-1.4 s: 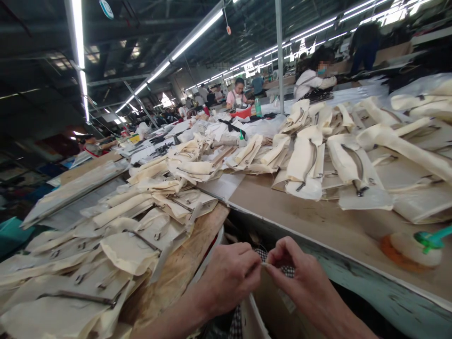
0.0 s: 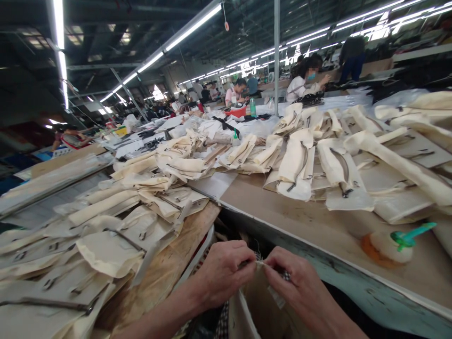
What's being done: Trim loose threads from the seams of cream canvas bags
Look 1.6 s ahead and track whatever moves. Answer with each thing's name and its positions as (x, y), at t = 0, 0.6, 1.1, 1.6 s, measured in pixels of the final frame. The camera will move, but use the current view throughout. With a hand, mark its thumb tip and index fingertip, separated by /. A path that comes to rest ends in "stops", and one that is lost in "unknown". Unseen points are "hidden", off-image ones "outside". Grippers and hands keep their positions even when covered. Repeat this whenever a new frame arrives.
cream canvas bag: (261, 309) (257, 308) (255, 321) (259, 324)
left hand: (251, 265)/(253, 276) (250, 267)/(251, 276) (245, 275)/(248, 281) (245, 278)/(249, 283)
right hand: (267, 266)/(267, 281) (260, 265)/(260, 285) (251, 276)/(252, 293) (252, 276)/(253, 294)

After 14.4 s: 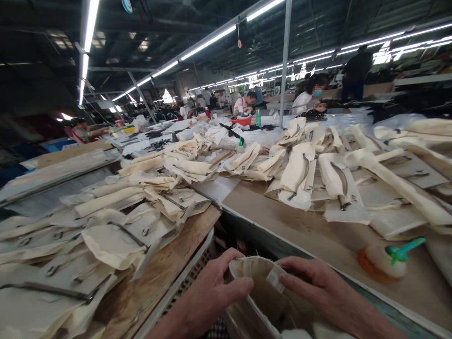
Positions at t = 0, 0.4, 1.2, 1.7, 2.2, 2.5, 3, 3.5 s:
cream canvas bag: (268, 303) (256, 315) (260, 322) (265, 293) (255, 278) (254, 288) (233, 329) outside
left hand: (250, 283)/(251, 277) (249, 282)/(254, 280) (247, 273)/(251, 282) (231, 257)/(232, 260) (229, 246)/(226, 251) (227, 252)/(227, 259) (219, 296)/(217, 301) outside
right hand: (277, 276)/(265, 274) (272, 291)/(262, 289) (270, 288)/(258, 289) (253, 256)/(251, 265) (244, 247)/(242, 256) (244, 254)/(242, 264) (237, 292)/(238, 303) (255, 288)/(245, 275)

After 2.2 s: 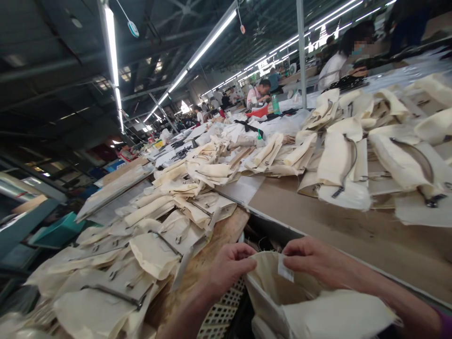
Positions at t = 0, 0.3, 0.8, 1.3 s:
cream canvas bag: (304, 306) (305, 320) outside outside
left hand: (263, 263)/(261, 265) (262, 269)/(263, 275) (260, 330)/(259, 334) outside
right hand: (283, 262)/(282, 272) (284, 272)/(283, 283) (282, 328)/(286, 338) (311, 338)/(291, 306)

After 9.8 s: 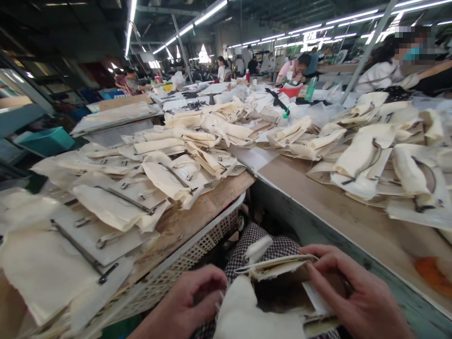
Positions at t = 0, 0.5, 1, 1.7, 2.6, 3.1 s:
cream canvas bag: (272, 303) (270, 297) (271, 292) (286, 288) (290, 282) (304, 286)
left hand: (231, 295)/(230, 300) (253, 270)/(253, 266) (246, 262)/(246, 264) (265, 265)/(264, 267) (279, 254)/(273, 267) (303, 264)/(302, 264)
right hand: (309, 272)/(317, 283) (306, 262)/(313, 277) (311, 255)/(313, 267) (320, 251)/(320, 264) (320, 250)/(320, 263) (319, 258)/(321, 271)

